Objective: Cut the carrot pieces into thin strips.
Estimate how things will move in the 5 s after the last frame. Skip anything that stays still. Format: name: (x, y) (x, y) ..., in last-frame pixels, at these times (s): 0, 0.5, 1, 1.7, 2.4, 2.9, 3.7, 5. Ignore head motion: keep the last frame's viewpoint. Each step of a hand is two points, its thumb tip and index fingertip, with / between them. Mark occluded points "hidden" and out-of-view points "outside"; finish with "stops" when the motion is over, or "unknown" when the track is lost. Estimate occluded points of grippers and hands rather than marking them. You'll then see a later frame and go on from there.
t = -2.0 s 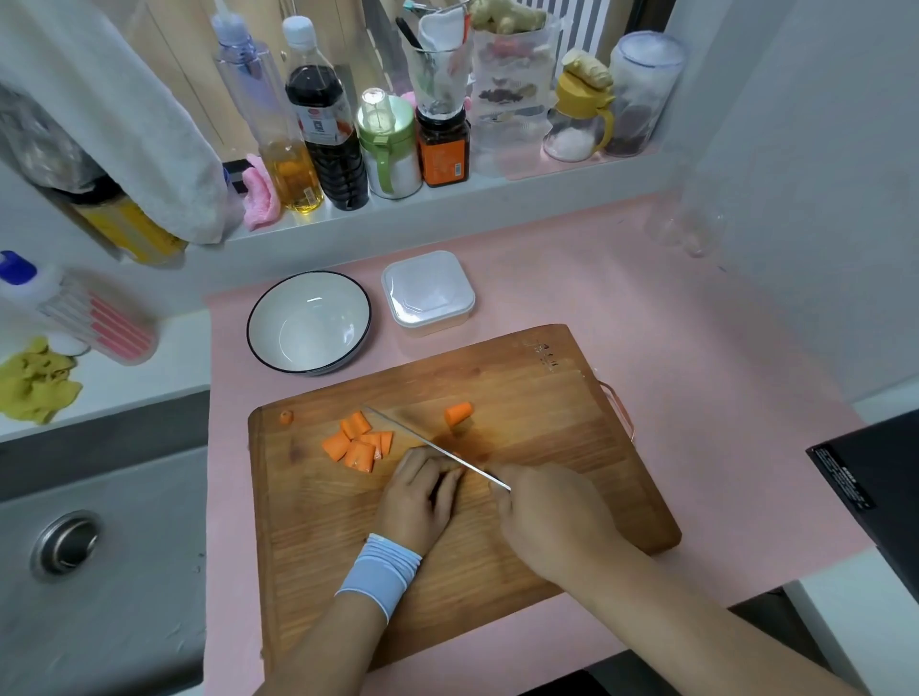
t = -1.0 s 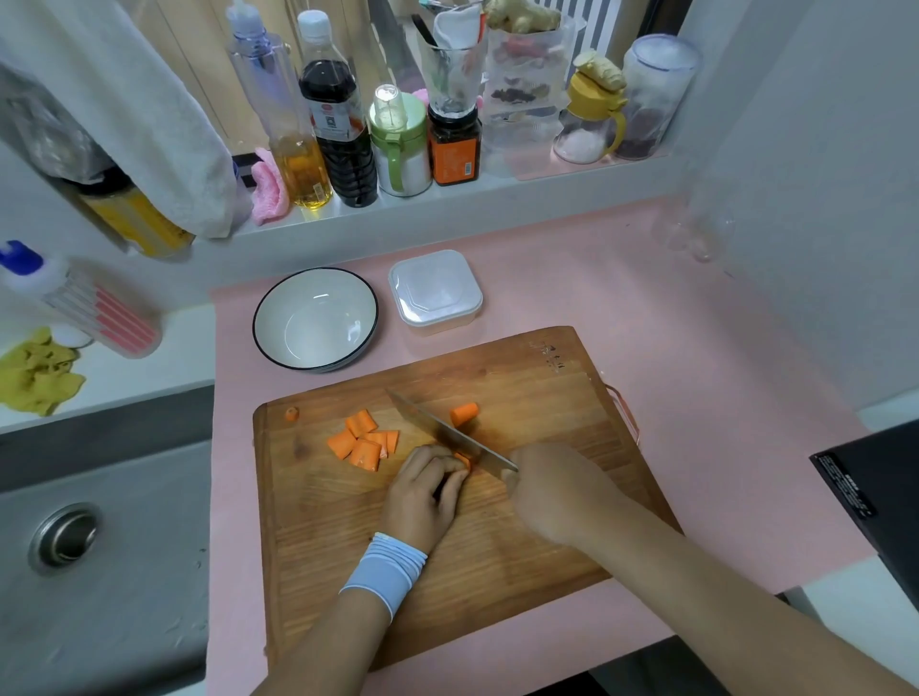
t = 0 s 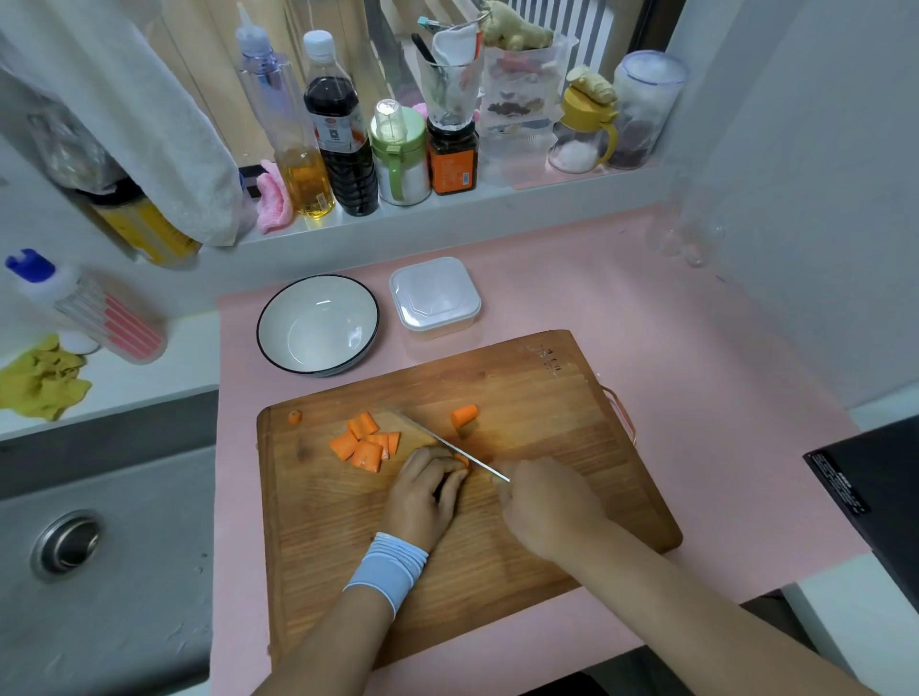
right hand: (501, 475)/(495, 484) (504, 481)/(499, 487) (503, 474)/(516, 496) (498, 475)/(507, 496) (492, 476)/(496, 495) (490, 470)/(498, 490) (496, 480)/(508, 499) (492, 487)/(499, 504)

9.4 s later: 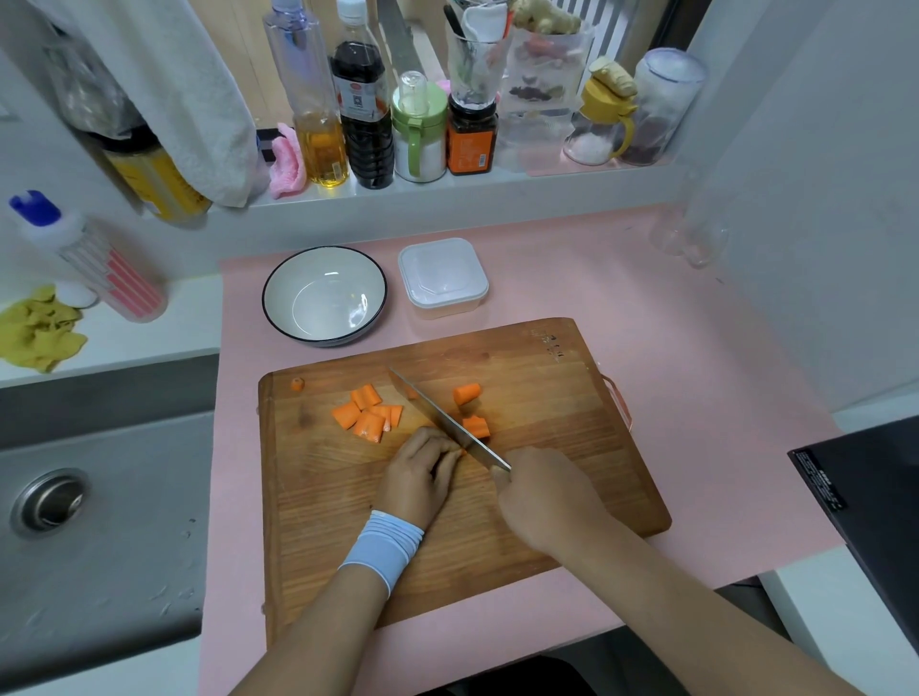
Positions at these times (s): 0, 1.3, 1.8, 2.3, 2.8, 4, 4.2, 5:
steel cleaver with dark handle: (458, 431) (447, 425) (446, 424) (448, 424) (450, 418) (469, 386) (456, 395) (413, 449)
short carrot chunk: (461, 452) hidden hidden hidden (432, 455) hidden hidden hidden
left hand: (454, 450)/(455, 449) (451, 449)/(454, 447) (452, 449)/(453, 447) (447, 447)/(449, 445) (366, 415)/(378, 408) (440, 445)/(451, 438) (359, 413)/(370, 416) (381, 412)/(386, 404)
right hand: (495, 467)/(503, 489) (487, 461)/(493, 473) (485, 464)/(491, 476) (487, 469)/(493, 484) (496, 449)/(501, 464) (521, 415)/(515, 405) (515, 427)/(503, 412) (479, 456)/(467, 450)

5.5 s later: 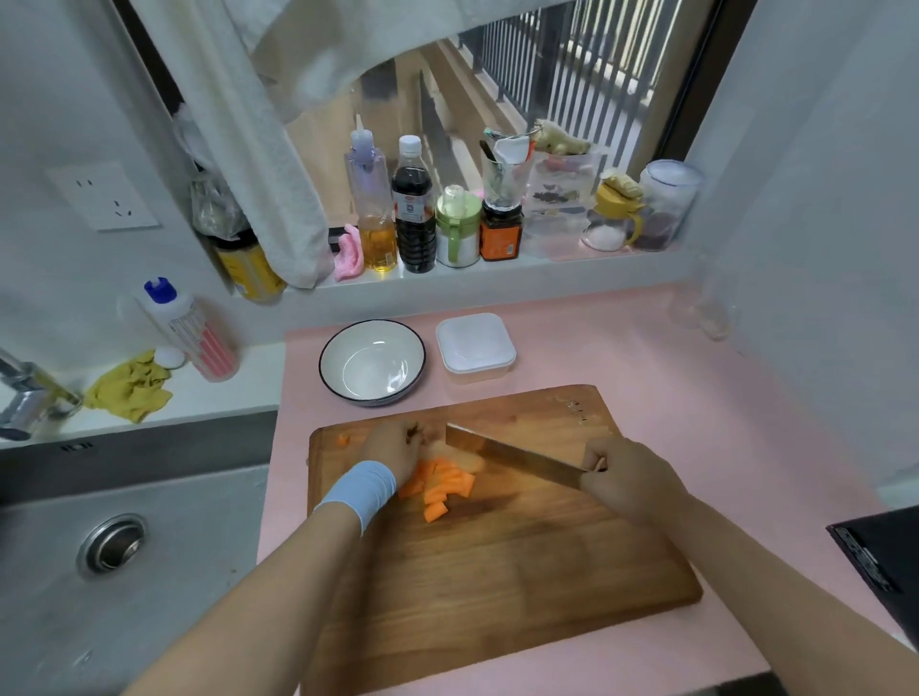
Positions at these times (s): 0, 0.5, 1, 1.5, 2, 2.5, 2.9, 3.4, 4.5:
steel cleaver with dark handle: (524, 461) (553, 431) (537, 428) (522, 432) (513, 418) (514, 423) (509, 423) (514, 428) (506, 427)
tapered carrot chunk: (518, 451) (541, 456) (524, 439) (525, 430) (526, 421) stops
left hand: (415, 430)/(427, 440) (505, 468)/(509, 454) (499, 462)/(502, 445) (510, 457)/(516, 452) stops
right hand: (586, 480)/(590, 483) (594, 461)/(603, 469) (571, 455)/(566, 461) (554, 453)/(574, 480) (545, 436)/(557, 461) (546, 440)/(554, 462) (545, 442)/(551, 460) (553, 450)/(557, 461) (538, 453)/(550, 476)

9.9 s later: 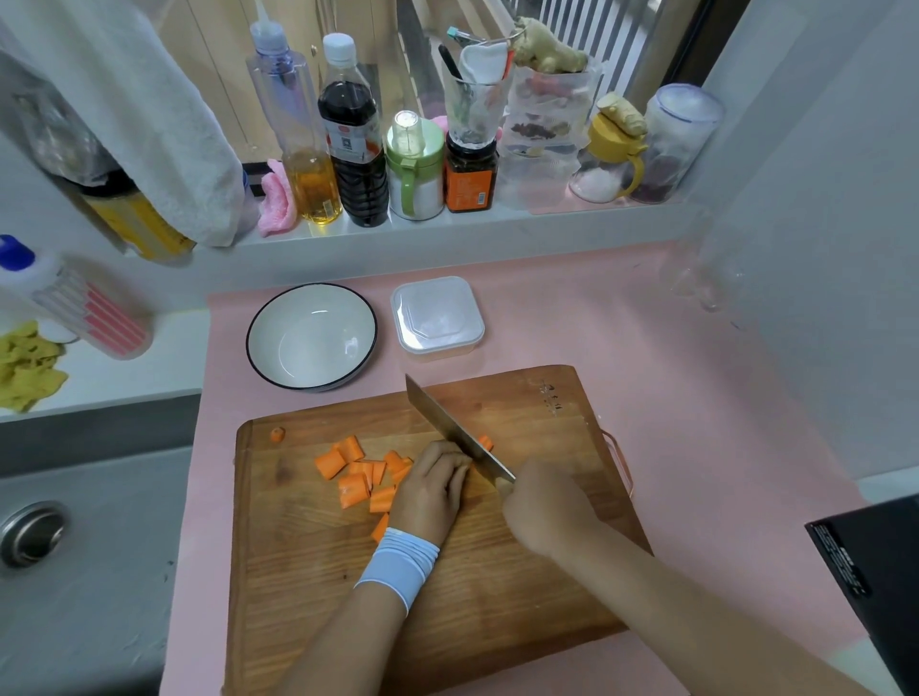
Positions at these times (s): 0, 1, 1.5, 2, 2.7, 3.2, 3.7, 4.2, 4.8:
steel cleaver with dark handle: (461, 438) (493, 410) (495, 430) (473, 451) (502, 460) (533, 425) (536, 448) (513, 453) (515, 491)
tapered carrot chunk: (459, 461) (433, 450) hidden hidden hidden hidden hidden hidden hidden
small carrot slice: hidden hidden (523, 418) (497, 430) (480, 452) (461, 455) (496, 485) hidden hidden
left hand: (462, 461)/(465, 460) (449, 453)/(437, 442) (468, 469)/(477, 464) (344, 423)/(365, 409) (483, 460)/(488, 455) (451, 449)/(459, 446) (459, 469)/(485, 451) (497, 500)/(501, 497) (500, 491)/(502, 488)
right hand: (508, 487)/(517, 507) (526, 439)/(535, 464) (551, 461)/(537, 443) (530, 477)/(534, 478) (536, 475)/(524, 482) (577, 457)/(555, 441) (576, 479)/(553, 477) (545, 483)/(541, 504) (551, 514)/(538, 507)

